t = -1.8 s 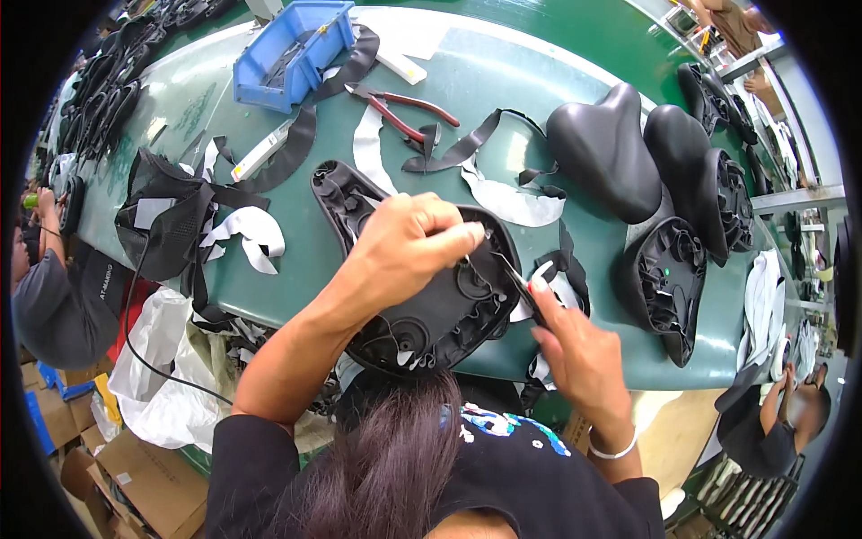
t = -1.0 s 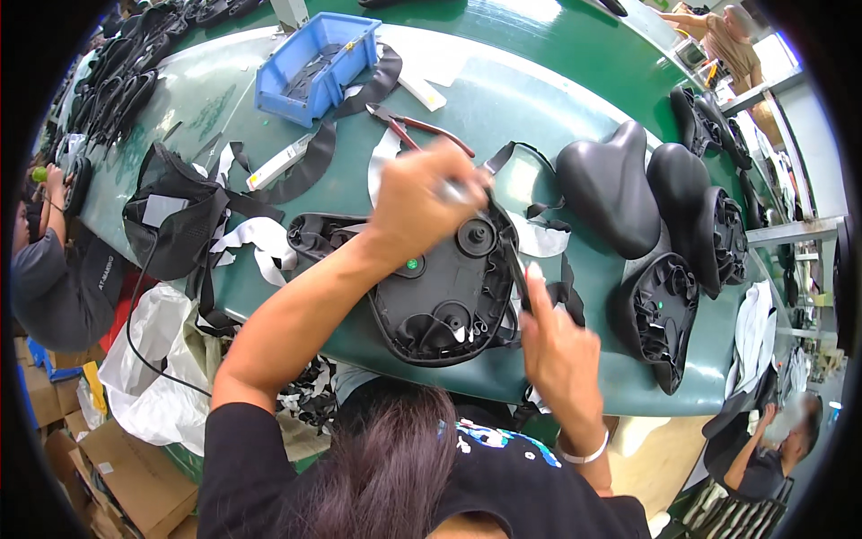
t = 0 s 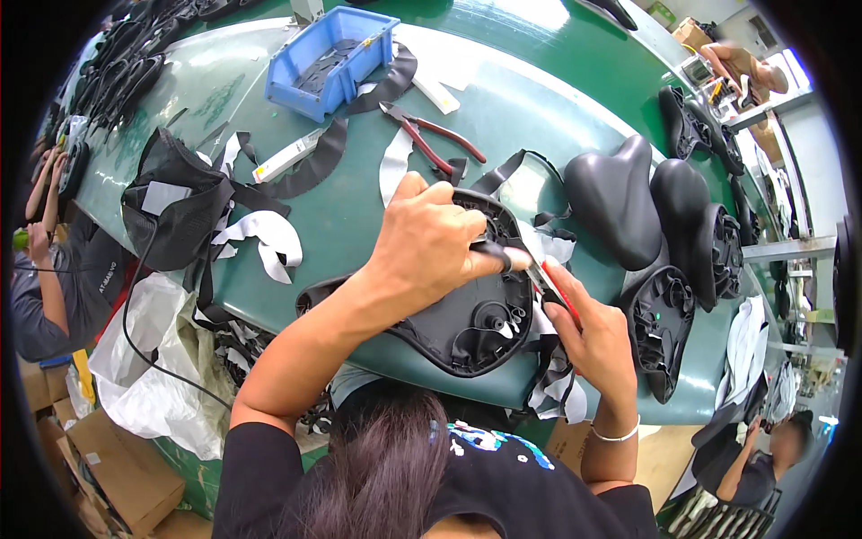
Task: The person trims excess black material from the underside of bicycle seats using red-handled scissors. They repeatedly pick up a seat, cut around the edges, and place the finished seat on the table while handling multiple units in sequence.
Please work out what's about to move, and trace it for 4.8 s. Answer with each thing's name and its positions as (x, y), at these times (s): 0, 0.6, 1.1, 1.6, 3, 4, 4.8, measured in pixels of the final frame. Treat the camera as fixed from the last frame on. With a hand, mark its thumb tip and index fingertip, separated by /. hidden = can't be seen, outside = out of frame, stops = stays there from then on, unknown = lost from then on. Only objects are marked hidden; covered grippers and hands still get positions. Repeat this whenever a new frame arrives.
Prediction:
red utility knife: (552, 290) (538, 322) (561, 280) (547, 273) (698, 113) (655, 314) (536, 315)
black bicycle seat: (451, 296) (430, 292) (470, 319) (459, 319) outside stops
black bicycle seat: hidden hidden hidden hidden (634, 66) (507, 277) (447, 272)
black bicycle seat: hidden hidden hidden hidden (670, 80) (705, 263) (705, 263)
black vinyl trim strip: (496, 252) (411, 157) (306, 251) (522, 225) (380, 103) stops
left hand: (493, 256)/(464, 229) (412, 143)/(419, 161) (196, 197)/(237, 301) (502, 197)/(503, 208) (609, 107)/(585, 66) (365, 204)/(405, 155) (454, 204)/(451, 190)
right hand: (551, 308)/(552, 262) (557, 349)/(551, 304) (582, 309)/(558, 270) (564, 307)/(545, 261) (683, 98)/(689, 102) (639, 322)/(652, 290) (536, 349)/(542, 307)

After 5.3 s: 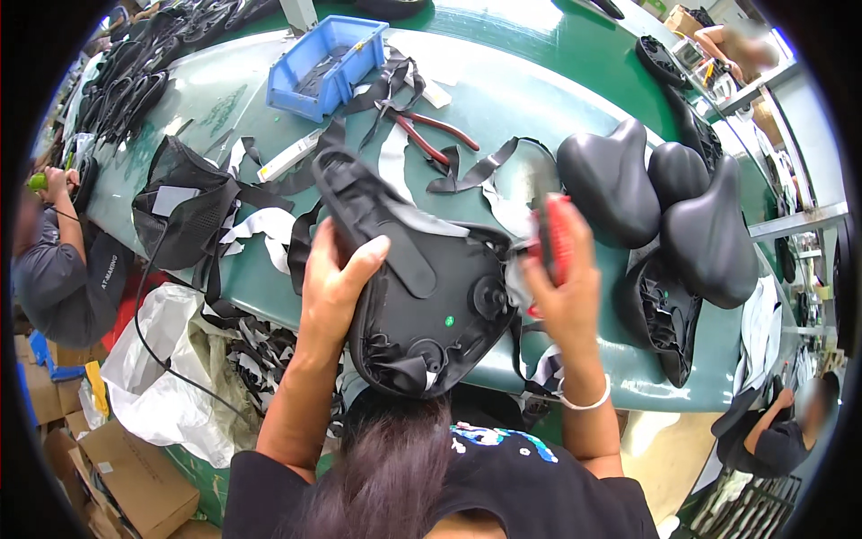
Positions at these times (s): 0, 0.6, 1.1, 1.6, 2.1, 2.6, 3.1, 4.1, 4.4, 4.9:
red utility knife: (551, 240) (548, 276) (558, 289) (539, 318) (532, 319) (529, 289) (533, 257) (574, 381) (588, 230) (611, 28)
black bicycle seat: (420, 286) (446, 291) (442, 290) (442, 289) (445, 276) (444, 271) (462, 317) (459, 320) (475, 289) outside
black vinyl trim strip: (519, 276) (487, 223) (473, 242) (459, 240) (401, 176) (473, 212) (407, 225) (390, 103) (382, 112) (382, 112)
left hand: (383, 243)/(354, 209) (501, 231)/(492, 238) (485, 228)/(482, 211) (505, 227)/(457, 225) (411, 121)/(419, 175) (470, 185)/(462, 185) (389, 163)/(417, 228) (382, 151)/(368, 123) (445, 213)/(443, 226) (579, 64)/(554, 43)
right hand: (528, 264)/(563, 208) (549, 306)/(547, 255) (555, 311)/(562, 264) (540, 344)/(555, 295) (535, 347)/(549, 300) (539, 323)/(545, 278) (570, 279)/(542, 238) (537, 399)/(568, 350) (565, 253)/(592, 208) (601, 27)/(605, 24)

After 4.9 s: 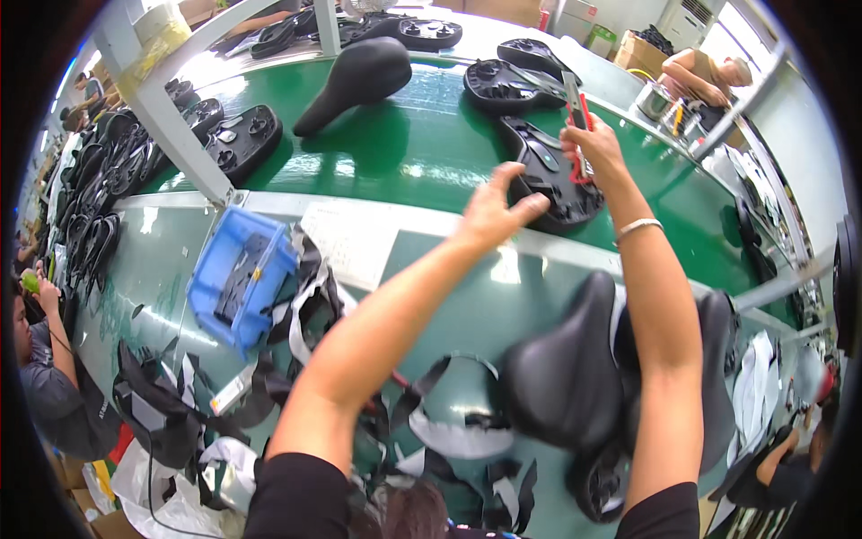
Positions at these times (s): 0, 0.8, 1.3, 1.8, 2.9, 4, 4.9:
red utility knife: (578, 128) (723, 282) (315, 462) (335, 499) (369, 521) (323, 492) (516, 452)
black bicycle seat: (555, 178) (518, 267) (462, 288) (462, 288) (462, 288) (462, 288) (454, 287)
black bicycle seat: (512, 85) (636, 250) (574, 357) stops
red-handled pliers: (364, 364) (364, 364) (364, 364) (446, 460) (431, 510) (369, 444) (387, 391)
left hand: (538, 203)/(508, 170) (502, 314)/(490, 288) (331, 469)/(352, 453) (344, 502)/(353, 491) outside/(384, 521) (338, 517)/(346, 485) (420, 272)/(414, 271)
right hand: (564, 131)/(569, 122) (708, 283)/(708, 259) (378, 436)/(385, 412) (457, 491)/(452, 481) (429, 531)/(444, 524) (360, 473)/(387, 476) (520, 461)/(516, 431)

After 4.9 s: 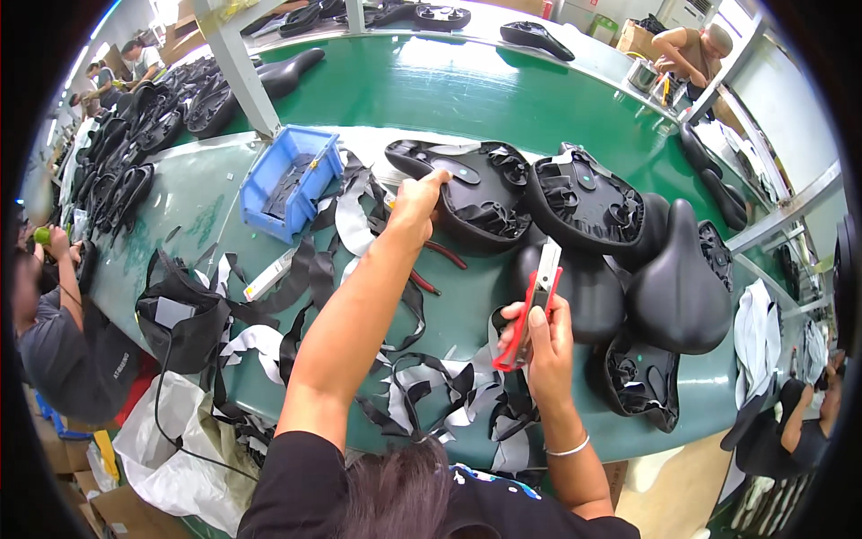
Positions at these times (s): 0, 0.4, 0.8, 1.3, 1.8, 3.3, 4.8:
red utility knife: (533, 307) (514, 354) (488, 345) (481, 410) (492, 309) (476, 398) (518, 391)
black bicycle seat: (471, 191) (365, 363) (375, 354) (371, 382) (391, 394) (390, 397) (434, 425)
black vinyl trim strip: hidden hidden (433, 358) (427, 370) (449, 340) (408, 334) (389, 376)
left hand: (445, 173)/(439, 179) (317, 331)/(328, 322) (357, 315)/(362, 288) (336, 354)/(336, 332) (381, 374)/(356, 337) (399, 293)/(417, 298) (399, 375)/(387, 363)
right hand: (538, 309)/(531, 292) (514, 373)/(521, 328) (500, 361)/(459, 340) (487, 429)/(484, 387) (468, 341)/(484, 289) (484, 420)/(484, 382) (539, 415)/(517, 379)

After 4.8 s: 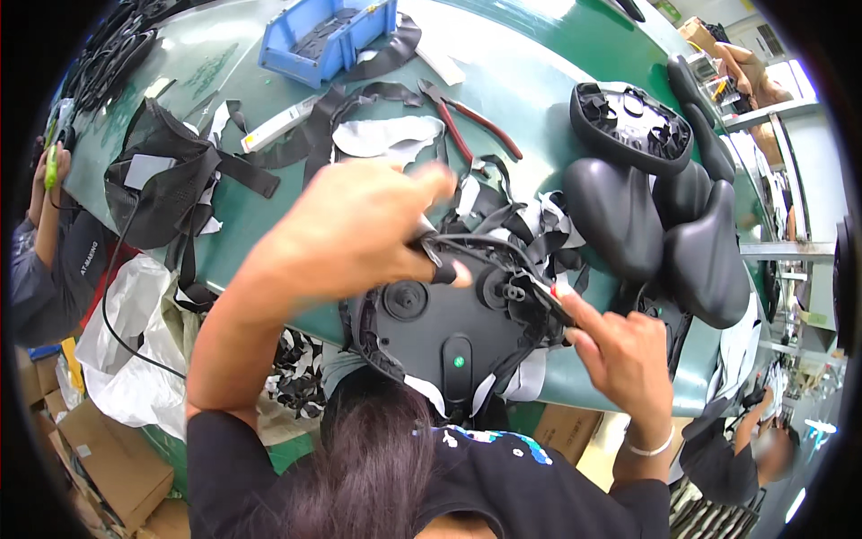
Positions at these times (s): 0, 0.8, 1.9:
red utility knife: (558, 305) (653, 314) (699, 125)
black bicycle seat: (451, 330) (433, 274) outside
black vinyl trim strip: (434, 252) (402, 186) hidden
left hand: (450, 252)/(433, 233) (437, 191)/(426, 188) (475, 211)/(461, 205)
right hand: (572, 338)/(563, 290) (628, 318)/(642, 302) (705, 115)/(700, 116)

